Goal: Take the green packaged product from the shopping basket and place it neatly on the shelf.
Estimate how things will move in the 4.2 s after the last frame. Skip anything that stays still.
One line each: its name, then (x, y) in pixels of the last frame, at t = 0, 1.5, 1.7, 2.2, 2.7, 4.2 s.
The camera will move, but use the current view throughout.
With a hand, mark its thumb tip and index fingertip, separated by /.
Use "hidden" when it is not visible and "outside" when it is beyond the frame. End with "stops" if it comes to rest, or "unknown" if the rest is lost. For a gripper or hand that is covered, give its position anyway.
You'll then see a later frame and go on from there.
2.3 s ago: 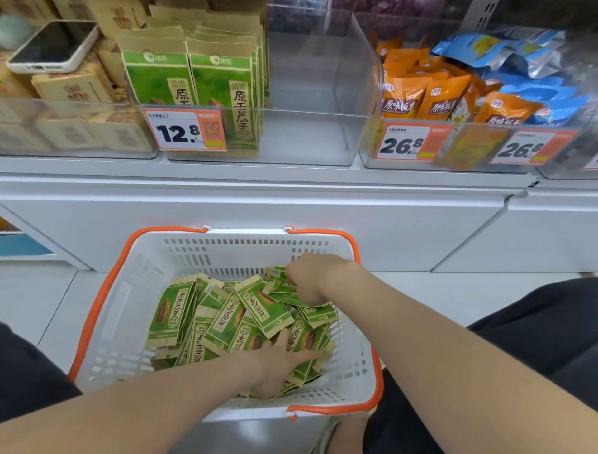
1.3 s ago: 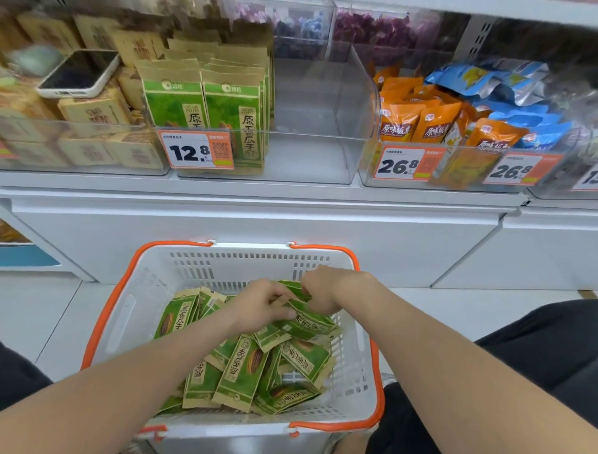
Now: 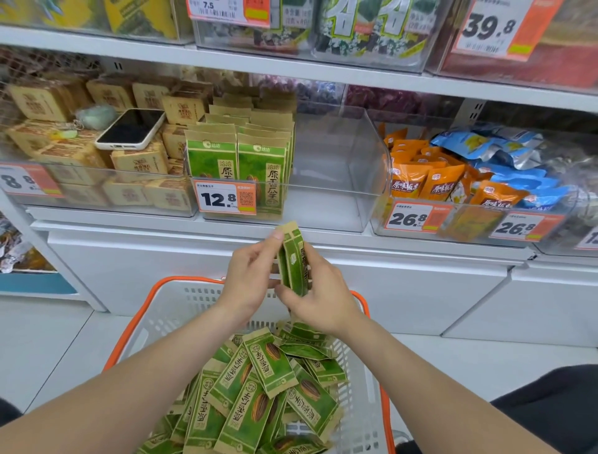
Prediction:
green sunflower seed packet: (292, 259) (324, 140) (316, 136) (313, 132) (313, 126) (309, 126)
left hand: (279, 236)/(295, 248) (290, 161)/(269, 133) (288, 159)/(268, 133) (287, 158)/(269, 134) (288, 158)/(269, 133) (283, 351)/(286, 341)
right hand: (282, 286)/(285, 251) (330, 126)/(337, 123) (328, 127)/(334, 122) (314, 132)/(328, 125) (308, 147)/(311, 135) (322, 316)/(314, 311)

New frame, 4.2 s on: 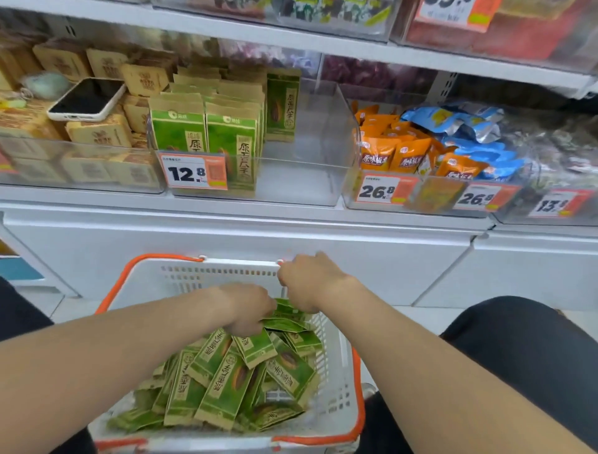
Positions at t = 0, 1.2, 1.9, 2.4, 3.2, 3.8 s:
green sunflower seed packet: (283, 309) (276, 281) (277, 243) (290, 181) (298, 108) (290, 127)
left hand: (260, 323)/(263, 314) (281, 321)/(280, 268) (264, 204)/(282, 217) (265, 145)/(266, 184) (251, 151)/(250, 103) (259, 138)/(235, 105)
right hand: (296, 288)/(288, 283) (296, 280)/(285, 266) (295, 226)/(290, 226) (314, 172)/(303, 172) (284, 100)/(303, 126) (272, 102)/(299, 117)

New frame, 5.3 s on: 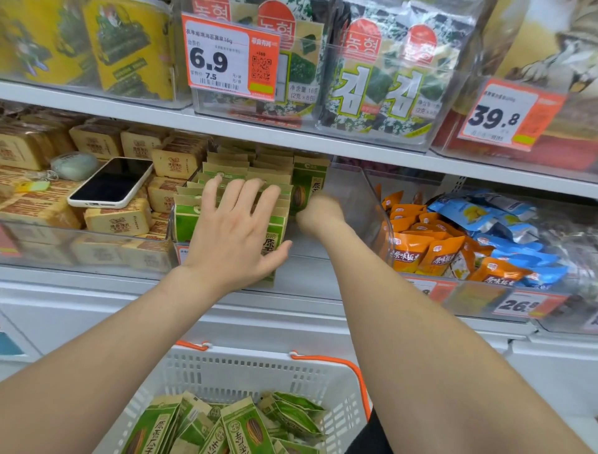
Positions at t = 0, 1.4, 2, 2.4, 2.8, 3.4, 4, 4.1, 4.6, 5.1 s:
green sunflower seed packet: hidden outside outside outside (273, 397) (315, 218) (311, 209) (307, 207) (312, 205) (306, 210)
left hand: (286, 242)/(266, 195) outside outside outside (274, 350)/(261, 366) (274, 239)/(269, 216) (289, 202)/(270, 199) stops
right hand: (305, 214)/(307, 213) outside outside outside (292, 364)/(285, 359) (306, 246)/(332, 208) (318, 209)/(318, 206) (314, 202)/(341, 186) (321, 191)/(320, 196) (302, 199)/(322, 200)

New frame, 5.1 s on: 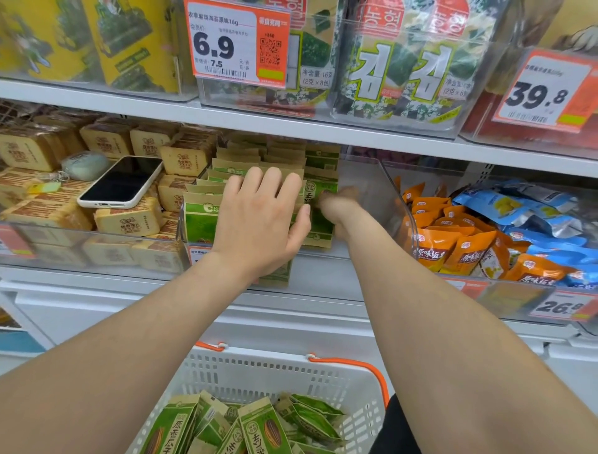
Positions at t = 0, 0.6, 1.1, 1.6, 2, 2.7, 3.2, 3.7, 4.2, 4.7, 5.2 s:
green sunflower seed packet: (320, 206) (321, 183) (322, 186) (320, 189) (320, 189) (320, 189) (320, 189) (320, 189) (320, 189) hidden hidden
green sunflower seed packet: (264, 428) (264, 428) (264, 428) (264, 428) (264, 428) (270, 424) (283, 434) (304, 355) (318, 306) (338, 197) (324, 192)
left hand: (302, 202)/(282, 193) (300, 202)/(282, 193) (305, 207)/(284, 191) (305, 287)/(292, 283) (278, 442)/(280, 434) outside (296, 414)/(295, 409) (280, 318)/(287, 347) (295, 271)/(299, 306) (300, 242)/(287, 196) (298, 236)/(275, 192)
right hand: (315, 194)/(337, 195) (320, 191)/(342, 171) (318, 215)/(322, 215) (330, 252)/(330, 244) (317, 399)/(314, 388) outside outside (321, 357)/(321, 352) (330, 320)/(338, 308) (355, 186)/(370, 179) (332, 207)/(359, 174)

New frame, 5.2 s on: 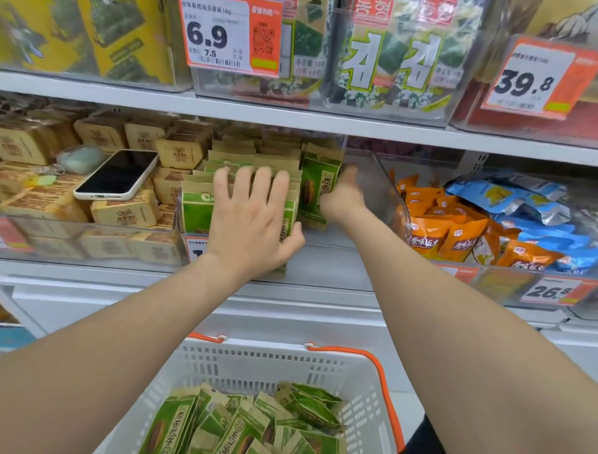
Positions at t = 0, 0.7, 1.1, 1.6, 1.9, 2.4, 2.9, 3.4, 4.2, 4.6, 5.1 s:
green sunflower seed packet: outside outside outside outside outside outside outside (272, 430) (341, 230) (336, 190) (322, 195)
left hand: (293, 225)/(271, 182) (295, 225)/(273, 180) (292, 235)/(276, 176) (276, 335)/(266, 326) outside/(231, 452) outside outside (272, 345)/(258, 349) (289, 219)/(275, 234) (291, 248)/(276, 180) (291, 250)/(277, 187)
right hand: (327, 198)/(354, 166) (302, 221)/(304, 211) (315, 224)/(315, 208) (302, 253)/(307, 254) (286, 416)/(282, 410) outside outside (275, 386)/(284, 379) (341, 195)/(351, 195) (340, 199)/(362, 163) (324, 198)/(341, 186)

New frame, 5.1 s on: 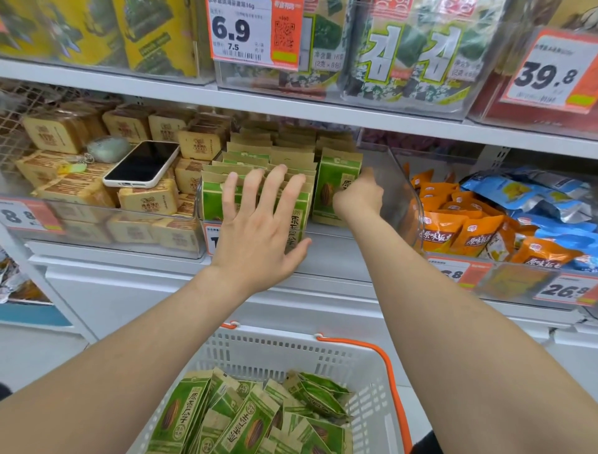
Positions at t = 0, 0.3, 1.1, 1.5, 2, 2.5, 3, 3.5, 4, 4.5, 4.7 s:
green sunflower seed packet: (247, 421) (247, 421) (247, 421) (247, 421) (250, 431) (268, 416) (286, 386) (298, 327) (294, 306) (310, 248) (353, 188)
left hand: (304, 240)/(292, 178) (303, 240)/(292, 180) (291, 276)/(282, 276) (254, 386)/(249, 393) outside/(250, 436) outside/(269, 450) (287, 365)/(278, 351) (291, 312)/(302, 319) (291, 298)/(290, 300) (323, 274)/(303, 245) (312, 260)/(298, 220)
right hand: (337, 191)/(355, 179) (339, 190)/(363, 182) (320, 251)/(321, 250) (325, 410)/(323, 415) (306, 422)/(301, 426) (317, 415)/(306, 415) (291, 390)/(300, 370) (315, 311)/(317, 316) (308, 300)/(301, 312) (318, 252)/(319, 234) (356, 198)/(370, 182)

